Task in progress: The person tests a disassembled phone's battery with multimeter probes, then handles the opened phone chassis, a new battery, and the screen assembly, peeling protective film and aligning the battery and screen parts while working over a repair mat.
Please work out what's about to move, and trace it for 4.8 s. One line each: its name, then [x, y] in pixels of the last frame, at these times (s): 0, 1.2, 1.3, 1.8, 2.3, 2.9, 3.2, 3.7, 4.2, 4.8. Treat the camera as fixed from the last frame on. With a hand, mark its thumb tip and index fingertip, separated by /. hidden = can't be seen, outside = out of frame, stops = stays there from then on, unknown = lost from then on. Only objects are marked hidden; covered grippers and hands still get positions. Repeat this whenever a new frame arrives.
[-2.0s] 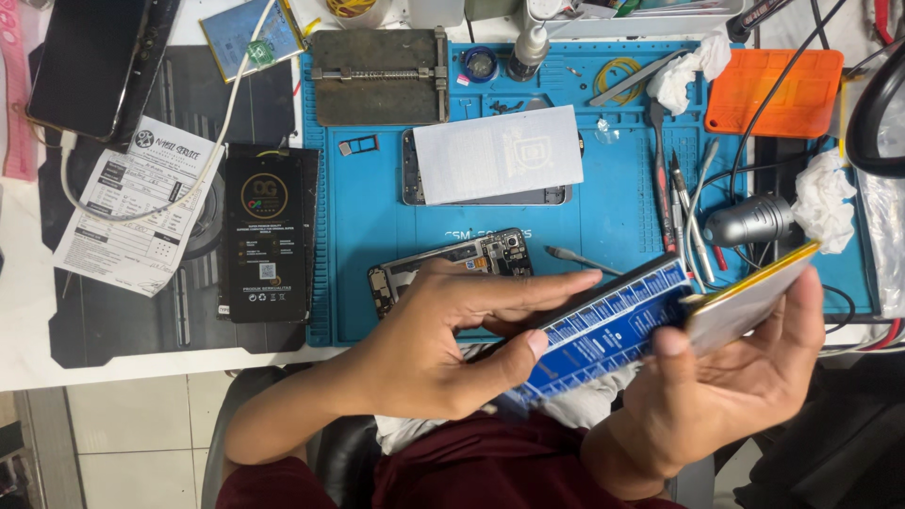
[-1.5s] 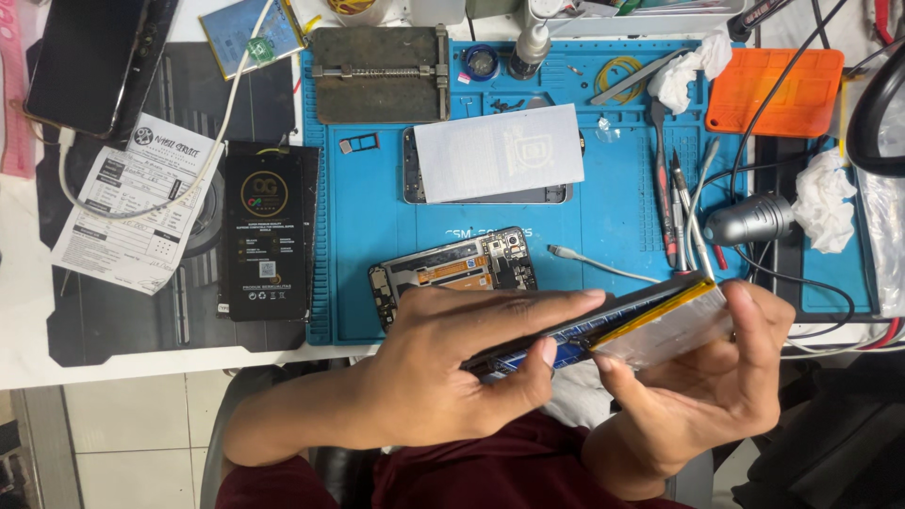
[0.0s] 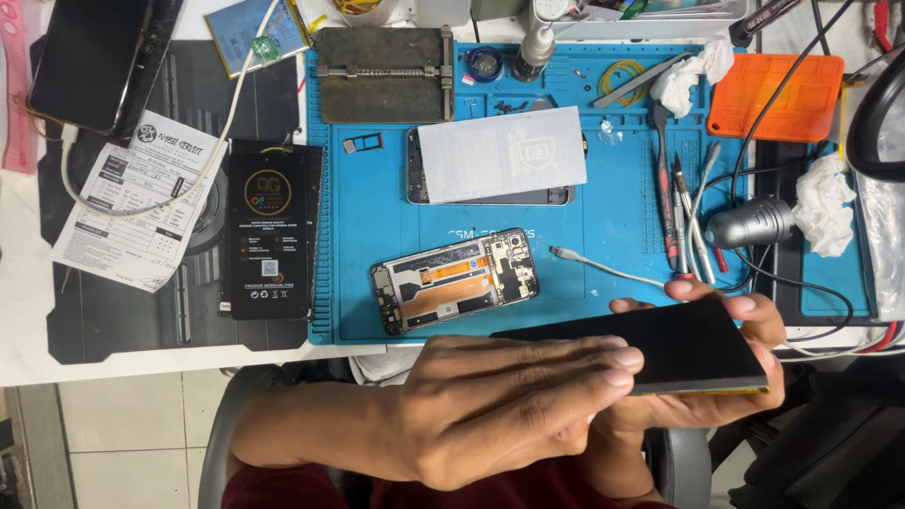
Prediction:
blue battery tester board: [629, 351] [627, 362] [628, 364] [619, 353] [568, 274] [556, 284] [562, 294] [570, 308] [638, 251] [645, 275]
silver battery with yellow edges: [693, 390] hidden hidden [675, 367] [632, 268] [626, 263] [635, 270] [650, 283] [723, 243] [737, 258]
opened phone chassis: [454, 281] [454, 281] [454, 281] [454, 281] [454, 281] [454, 281] [454, 281] [454, 281] [461, 278] [486, 288]
left hand: [599, 407]/[616, 367] [600, 401]/[618, 371] [598, 405]/[614, 371] [588, 379]/[610, 338] [541, 268]/[551, 229] [519, 277]/[538, 230] [525, 295]/[543, 246] [524, 303]/[548, 251] [475, 318]/[454, 234] [494, 326]/[473, 253]
right hand: [655, 340]/[742, 348] [611, 329]/[748, 368] [609, 328]/[750, 371] [598, 343]/[752, 342] [601, 282]/[672, 230] [609, 282]/[652, 212] [618, 289]/[671, 230] [648, 297]/[695, 239] [720, 246]/[758, 218] [732, 263]/[779, 231]

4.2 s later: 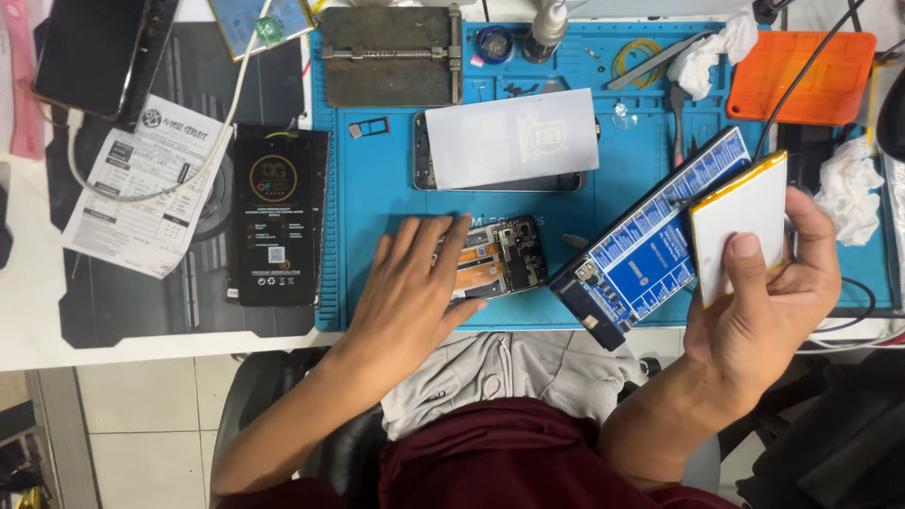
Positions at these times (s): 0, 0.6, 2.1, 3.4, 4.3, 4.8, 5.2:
blue battery tester board: [651, 238] [657, 263] [678, 335] [677, 335] [675, 346] stops
silver battery with yellow edges: [740, 229] [754, 245] [802, 277] [797, 278] [797, 293] stops
opened phone chassis: [467, 264] [493, 274] [530, 396] stops
left hand: [481, 305]/[460, 219] [500, 313]/[479, 238] [539, 403]/[486, 286] [534, 398]/[477, 281] stops
right hand: [737, 232]/[778, 203] [749, 250]/[800, 217] [797, 311]/[833, 240] [794, 312]/[843, 239] [791, 323]/[844, 246] [790, 322]/[818, 237] [787, 321]/[798, 238]

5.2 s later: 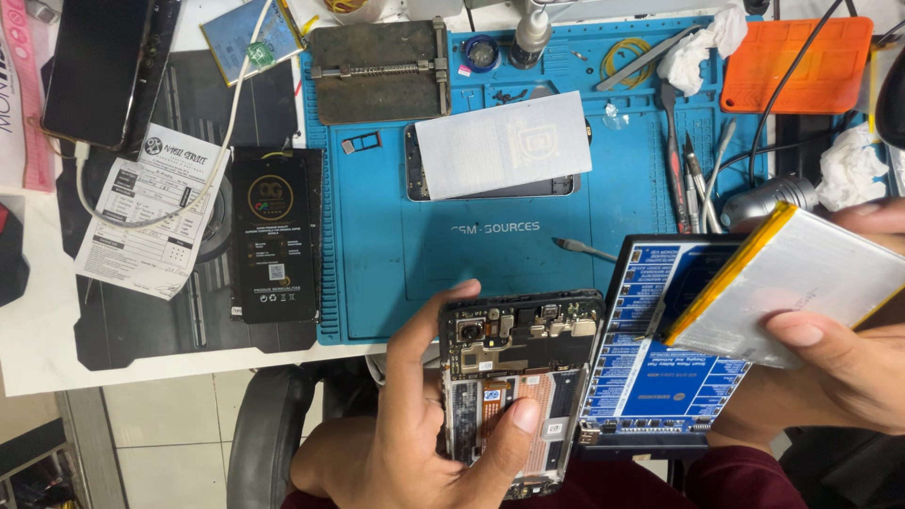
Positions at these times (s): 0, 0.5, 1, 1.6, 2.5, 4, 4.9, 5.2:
silver battery with yellow edges: [788, 288] [783, 286] [783, 287] [782, 284] [783, 281] [786, 277] [799, 278] [808, 282]
right hand: [780, 316]/[788, 233] [778, 316]/[817, 230] [779, 316]/[815, 225] [778, 310]/[816, 223] [775, 312]/[826, 231] [782, 310]/[826, 232] [788, 310]/[826, 235] [794, 313]/[781, 255]

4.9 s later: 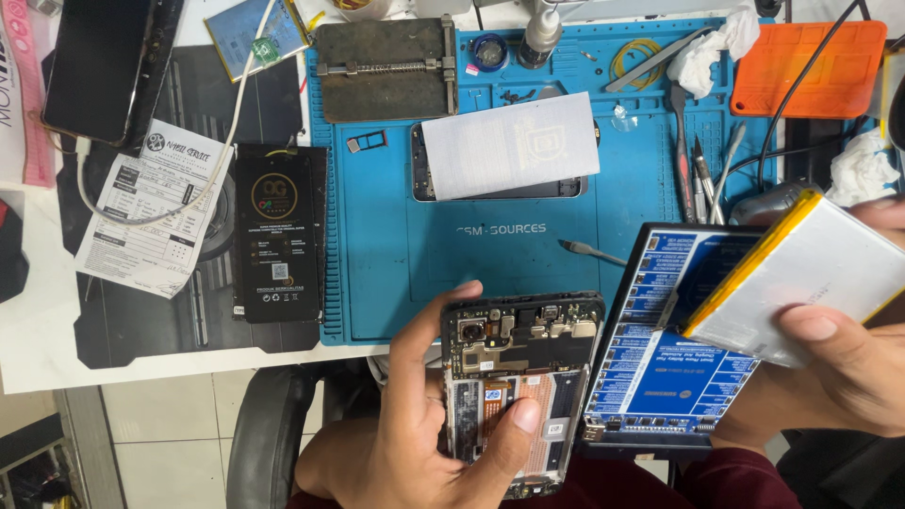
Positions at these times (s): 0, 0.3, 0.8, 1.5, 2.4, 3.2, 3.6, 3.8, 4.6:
blue battery tester board: [679, 341] [688, 340] [688, 341] [747, 307] [678, 363] [676, 406] [665, 403] [666, 401] [695, 471]
silver battery with yellow edges: [803, 283] [812, 286] [816, 290] [841, 340] [727, 406] [726, 454] [715, 451] [715, 449] outside
opened phone chassis: [518, 396] [517, 396] [516, 397] [530, 389] [503, 376] [509, 440] [508, 441] [508, 438] outside
left hand: [526, 401]/[466, 287] [526, 402]/[465, 289] [525, 403]/[467, 289] [549, 398]/[464, 289] [517, 378]/[398, 261] [517, 455]/[405, 326] [519, 451]/[413, 319] [517, 447]/[413, 319] outside/[410, 388]
right hand: [792, 315]/[831, 239] [798, 317]/[786, 259] [803, 321]/[786, 267] [836, 372]/outside [705, 424]/[794, 401] [710, 479]/[799, 454] [705, 479]/[795, 445] [700, 473]/[790, 442] outside

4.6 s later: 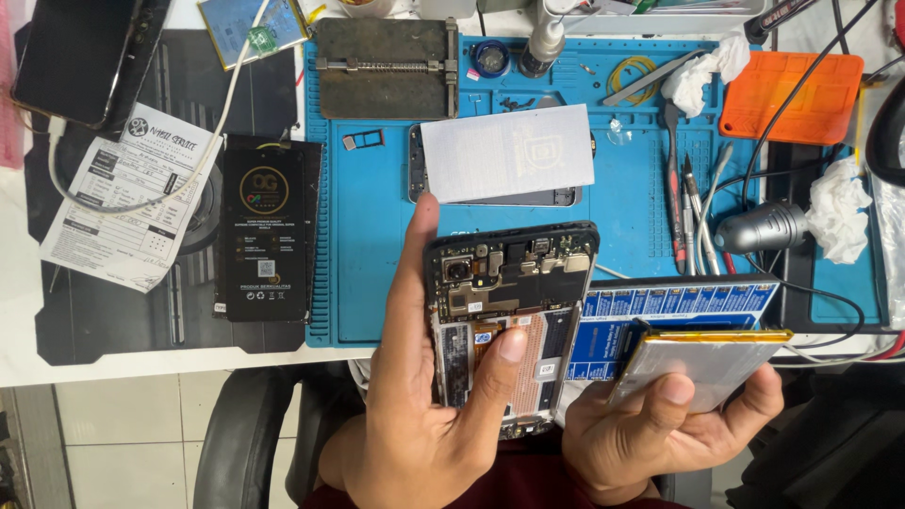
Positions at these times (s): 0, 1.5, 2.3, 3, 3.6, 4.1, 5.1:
blue battery tester board: [651, 328] [832, 364] [836, 371] [797, 391] [880, 434] [883, 455] [880, 498]
silver battery with yellow edges: [699, 368] outside outside outside [857, 441] [868, 457] [818, 508]
opened phone chassis: [506, 328] [534, 334] [526, 323] [497, 333] stops
left hand: [514, 327]/[431, 209] [577, 331]/[570, 247] [572, 328]/[563, 260] [775, 480]/[729, 326] [796, 490]/[810, 422] [805, 487]/[812, 437] outside/[811, 505]
right hand: [675, 375]/[756, 359] outside outside outside [829, 444]/outside [835, 458]/outside [745, 456]/outside

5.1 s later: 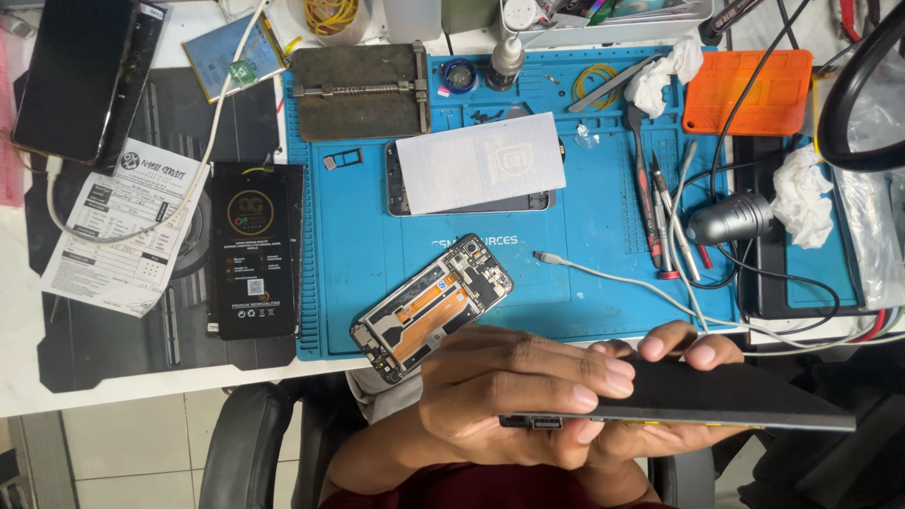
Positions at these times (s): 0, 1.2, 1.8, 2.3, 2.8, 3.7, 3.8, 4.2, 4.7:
blue battery tester board: [679, 396] [640, 401] [597, 349] [543, 313] [547, 325] [543, 343] stops
silver battery with yellow edges: [665, 423] [631, 420] [644, 360] [600, 327] [598, 347] [584, 368] [581, 367] [574, 365] [572, 370]
left hand: [605, 421]/[585, 388] [566, 405]/[536, 367] [567, 362]/[524, 317] [527, 334]/[487, 305] [532, 356]/[498, 334] [518, 370]/[479, 351] [518, 369]/[479, 351] [516, 369]/[481, 350] [513, 366]/[488, 352]
right hand: [605, 384]/[753, 381] [610, 404]/[751, 405] [617, 357]/[703, 348] [564, 322]/[622, 294] [560, 334]/[624, 303] [561, 357]/[624, 323] [562, 358]/[625, 323] [563, 357]/[618, 329] [567, 367]/[623, 335]

